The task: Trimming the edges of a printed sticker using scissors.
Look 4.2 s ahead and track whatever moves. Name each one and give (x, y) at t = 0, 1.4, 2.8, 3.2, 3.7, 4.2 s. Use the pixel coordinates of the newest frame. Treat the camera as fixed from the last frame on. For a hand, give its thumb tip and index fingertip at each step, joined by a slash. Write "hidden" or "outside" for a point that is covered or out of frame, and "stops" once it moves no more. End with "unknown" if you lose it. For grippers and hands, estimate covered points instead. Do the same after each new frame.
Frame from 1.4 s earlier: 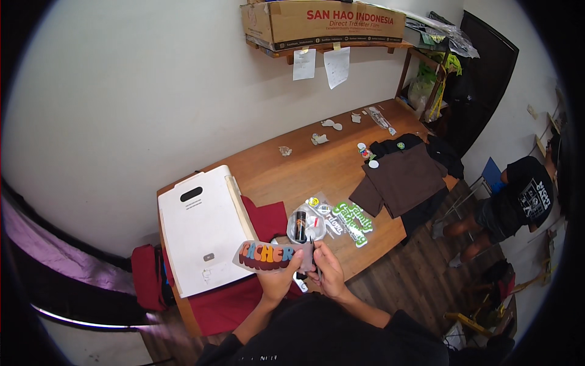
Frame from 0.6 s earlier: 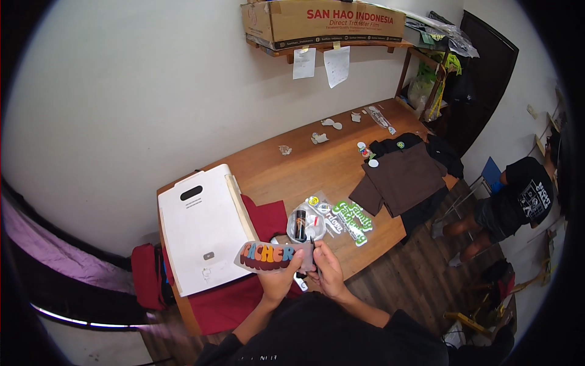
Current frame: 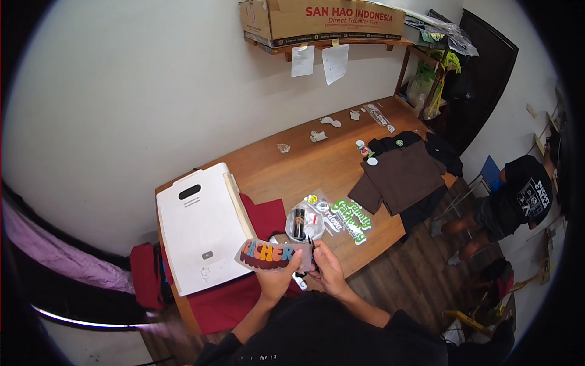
colorful TEACHER transfer sticker: (271, 254) (271, 253) (274, 252) (279, 246) (303, 251) (301, 260)
small blue-handled snip scissors: (314, 253) (313, 252) (320, 258) (339, 246) (358, 228) (333, 237)
left hand: (293, 253)/(286, 249) (293, 252)/(288, 249) (297, 253)/(292, 247) (274, 243)/(275, 232) (280, 261)/(280, 242) (298, 249)/(299, 248)
right hand: (314, 248)/(302, 248) (312, 250)/(303, 248) (318, 257)/(309, 257) (320, 249)/(323, 243) (338, 231)/(337, 228) (334, 227)/(318, 224)

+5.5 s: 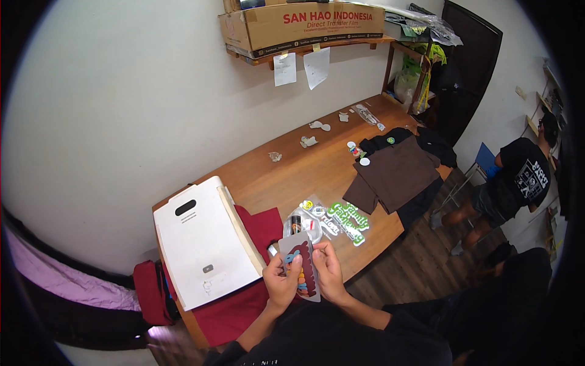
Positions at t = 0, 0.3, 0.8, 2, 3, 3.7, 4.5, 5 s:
small blue-handled snip scissors: (314, 256) (316, 257) (315, 257) (314, 238) (317, 246) (316, 253) (315, 254) (318, 246)
right hand: (311, 251)/(307, 249) (312, 252)/(308, 250) (312, 250)/(308, 250) (311, 230)/(307, 233) (313, 242)/(310, 242) (312, 246)/(310, 247) (311, 247)/(308, 248) (316, 238)/(312, 240)

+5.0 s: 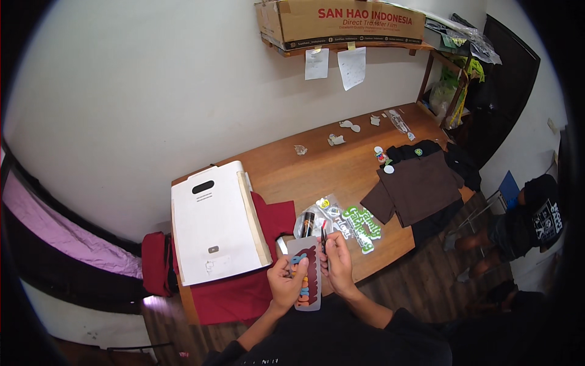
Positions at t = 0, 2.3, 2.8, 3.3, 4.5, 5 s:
colorful TEACHER transfer sticker: (306, 274) (292, 270) (289, 265) (290, 264) (284, 260) (285, 261)
small blue-handled snip scissors: (324, 247) hidden hidden (471, 293) (332, 244) (332, 241)
left hand: (301, 260)/(299, 265) (285, 252)/(282, 260) (283, 247)/(280, 255) (284, 247)/(281, 254) (276, 244)/(275, 251) (276, 245)/(275, 251)

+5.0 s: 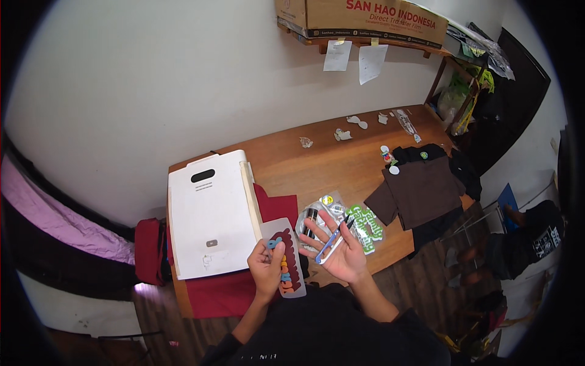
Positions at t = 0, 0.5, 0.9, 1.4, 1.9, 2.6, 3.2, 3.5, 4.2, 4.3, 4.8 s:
small blue-handled snip scissors: (334, 242) (330, 243) (319, 260) (318, 252) (312, 252) (309, 251) (309, 250) (310, 250) (311, 248) stops
left hand: (276, 242)/(275, 248) (275, 243)/(275, 247) (275, 243)/(275, 244) (287, 246)/(275, 235) (291, 251)/(284, 243) (294, 253)/(288, 249) (294, 255)/(290, 250) (296, 256)/(291, 250) (300, 259)/(296, 250) stops
right hand: (342, 221)/(319, 209) (332, 227)/(308, 223) (297, 263)/(297, 257) (322, 242)/(306, 240) (307, 254)/(301, 246) (305, 257)/(301, 254) (306, 255)/(301, 254) (306, 254)/(302, 253) (307, 253)/(304, 251) stops

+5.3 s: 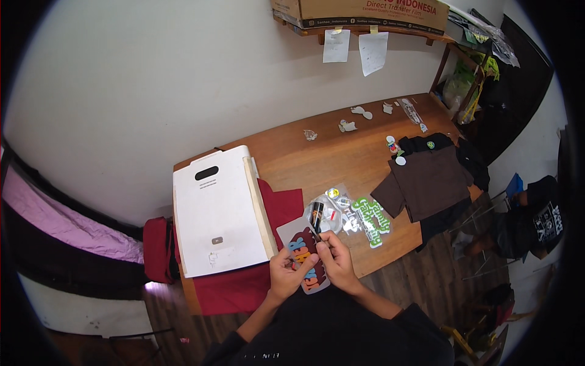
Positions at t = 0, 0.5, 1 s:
colorful TEACHER transfer sticker: (303, 256) (307, 260) (313, 264)

